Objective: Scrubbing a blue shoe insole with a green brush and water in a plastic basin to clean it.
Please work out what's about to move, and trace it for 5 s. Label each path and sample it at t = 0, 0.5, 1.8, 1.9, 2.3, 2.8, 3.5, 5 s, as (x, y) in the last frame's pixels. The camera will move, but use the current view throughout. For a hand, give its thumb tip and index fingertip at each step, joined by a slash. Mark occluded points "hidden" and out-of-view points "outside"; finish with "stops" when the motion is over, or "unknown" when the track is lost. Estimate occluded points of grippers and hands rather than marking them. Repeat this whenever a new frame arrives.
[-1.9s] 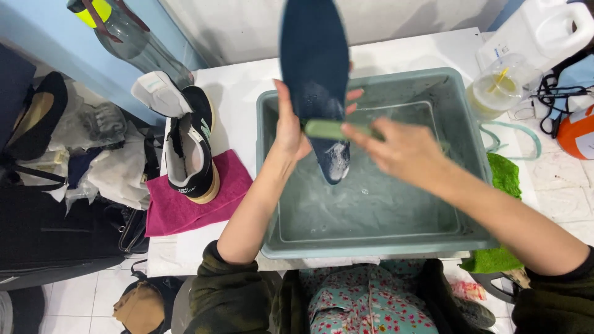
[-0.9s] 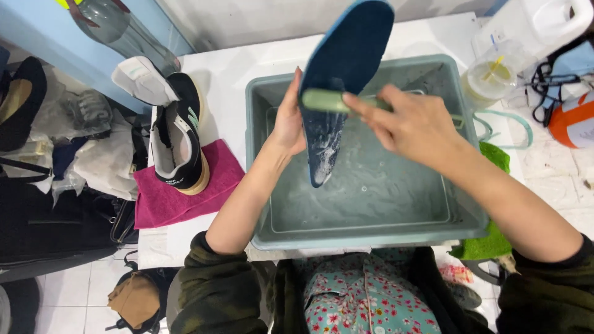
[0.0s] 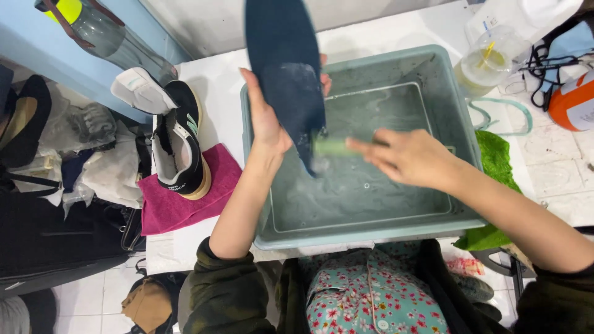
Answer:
blue shoe insole: (291, 76) (286, 81) (268, 74) (261, 71) (255, 69) (271, 75) (295, 82) (259, 74)
green scrub brush: (369, 148) (360, 123) (374, 98) (373, 93) (374, 98) (345, 114) (344, 128) (364, 120)
left hand: (242, 70)/(309, 54) (248, 70)/(295, 44) (237, 70)/(283, 48) (235, 68)/(276, 48) (228, 70)/(268, 46) (240, 75)/(301, 60) (258, 72)/(328, 74) (219, 72)/(282, 51)
right hand: (372, 159)/(348, 143) (350, 146)/(344, 132) (378, 109)/(376, 93) (380, 105)/(380, 87) (380, 107)/(378, 91) (357, 122)/(343, 110) (353, 139)/(337, 124) (369, 131)/(355, 110)

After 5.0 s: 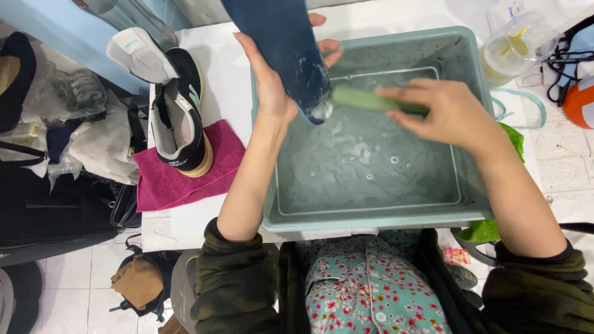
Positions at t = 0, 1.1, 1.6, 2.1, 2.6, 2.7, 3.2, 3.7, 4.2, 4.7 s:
blue shoe insole: (283, 42) (287, 33) (306, 38) (312, 34) (309, 37) (305, 36) (302, 37) (293, 31) (291, 26) (289, 24)
green scrub brush: (388, 102) (426, 119) (398, 97) (376, 124) (382, 122) (396, 103) (396, 108) (393, 114) stops
left hand: (238, 36)/(311, 17) (297, 52)/(310, 26) (291, 32)/(344, 53) (272, 43)/(340, 71) (273, 40)/(339, 65) (269, 40)/(336, 61) (266, 41)/(334, 60) (259, 39)/(323, 51) stops
right hand: (391, 115)/(377, 91) (423, 82)/(413, 81) (384, 91)/(400, 101) (364, 130)/(379, 125) (365, 127)/(394, 123) (384, 105)/(407, 107) (383, 107)/(403, 108) (378, 110)/(398, 109) (373, 119)/(393, 111) (370, 118)/(390, 111)

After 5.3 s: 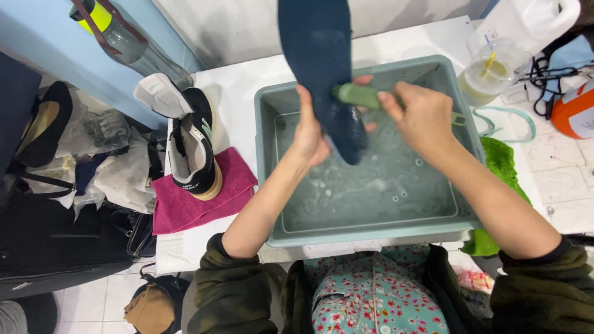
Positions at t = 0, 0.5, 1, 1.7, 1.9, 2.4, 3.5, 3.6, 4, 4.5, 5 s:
blue shoe insole: (323, 70) (343, 70) (340, 72) (337, 82) (338, 87) (331, 82) (331, 89) (336, 91) (332, 96) (338, 97) (340, 95)
green scrub brush: (392, 102) (390, 122) (401, 94) (387, 103) (380, 106) (409, 68) (368, 97) (384, 64) (372, 82) (372, 81) (357, 115)
left hand: (298, 87)/(358, 79) (311, 79)/(367, 79) (323, 100)/(342, 83) (314, 83)/(347, 76) (316, 82)/(350, 76) (299, 74)/(350, 73) (303, 71)/(350, 75) (312, 77)/(359, 83) (306, 75)/(354, 89) (313, 74)/(355, 99) (319, 81)/(342, 90)
right hand: (378, 96)/(402, 109) (369, 117)/(394, 124) (382, 92)/(405, 104) (366, 98)/(389, 106) (359, 101)/(383, 110) (397, 61)/(416, 76) (366, 109)/(357, 90) (384, 77)/(377, 48) (374, 97)/(363, 73) (369, 93)/(362, 74) (361, 124)/(348, 108)

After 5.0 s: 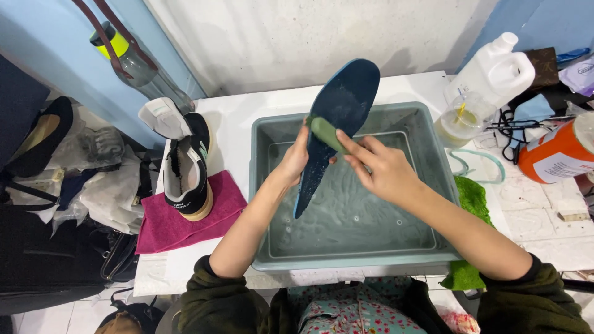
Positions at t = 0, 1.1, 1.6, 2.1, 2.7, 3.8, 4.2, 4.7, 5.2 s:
blue shoe insole: (331, 130) (305, 116) (293, 120) (297, 118) (291, 136) (299, 126) (315, 127) stops
green scrub brush: (345, 148) (382, 124) (393, 148) (396, 136) (374, 155) (357, 165) (342, 127) (344, 116) (347, 99)
left hand: (314, 116)/(333, 126) (268, 98)/(321, 103) (259, 107)/(312, 95) (290, 112)/(313, 114) (281, 111)/(294, 133) (272, 118)/(313, 97) (286, 119)/(327, 101) (277, 110)/(328, 102) (281, 114)/(336, 106)
right hand: (349, 156)/(338, 142) (381, 140)/(383, 113) (392, 155)/(380, 136) (404, 152)/(393, 124) (381, 165)/(370, 144) (357, 181)/(361, 162) (353, 146)/(342, 112) (355, 133)/(344, 104) (361, 114)/(347, 91)

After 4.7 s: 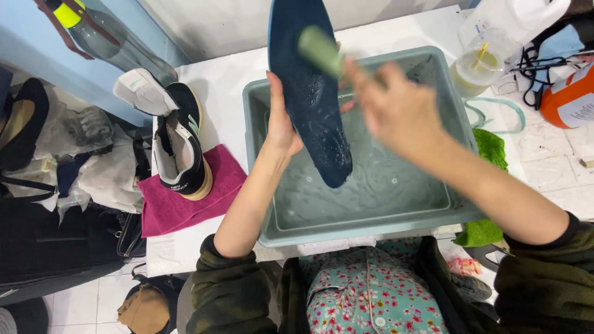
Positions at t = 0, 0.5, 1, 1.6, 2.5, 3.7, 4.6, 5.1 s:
blue shoe insole: (309, 88) (313, 88) (313, 89) (327, 98) (304, 84) (295, 93) (318, 92) (272, 68)
green scrub brush: (348, 72) (351, 50) (350, 47) (369, 38) (351, 104) (334, 137) (365, 73) (386, 107)
left hand: (268, 74)/(328, 57) (273, 78)/(338, 62) (271, 83)/(345, 74) (291, 89)/(362, 88) (261, 77)/(329, 56) (243, 66)/(317, 51) (288, 73)/(333, 66) (227, 60)/(283, 39)
right hand: (362, 92)/(348, 58) (368, 68)/(351, 41) (367, 72)/(350, 37) (383, 63)/(369, 22) (363, 115)/(340, 90) (345, 149)/(322, 136) (376, 87)/(356, 68) (390, 119)/(374, 105)

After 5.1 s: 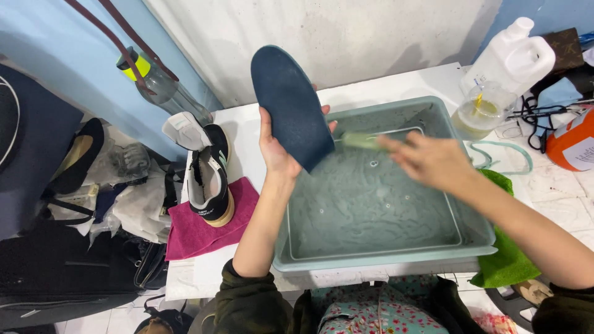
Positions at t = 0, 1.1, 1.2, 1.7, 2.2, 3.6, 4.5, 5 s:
blue shoe insole: (293, 111) (326, 102) (331, 101) (360, 105) (360, 119) (355, 118) (327, 115) (332, 127)
green scrub brush: (390, 145) (464, 137) (449, 139) (386, 113) (391, 123) (419, 119) (535, 99) (372, 125)
left hand: (259, 104)/(303, 90) (354, 98)/(340, 126) (355, 94)/(337, 116) (363, 91)/(352, 124) (366, 104)/(365, 126) (354, 107)/(362, 96) (323, 114)/(343, 90) (303, 111)/(345, 90)
right hand: (394, 156)/(380, 143) (451, 160)/(445, 157) (443, 163)/(438, 158) (366, 165)/(376, 126) (374, 143)/(389, 157) (415, 137)/(407, 113) (531, 105)/(518, 97) (387, 139)/(367, 119)

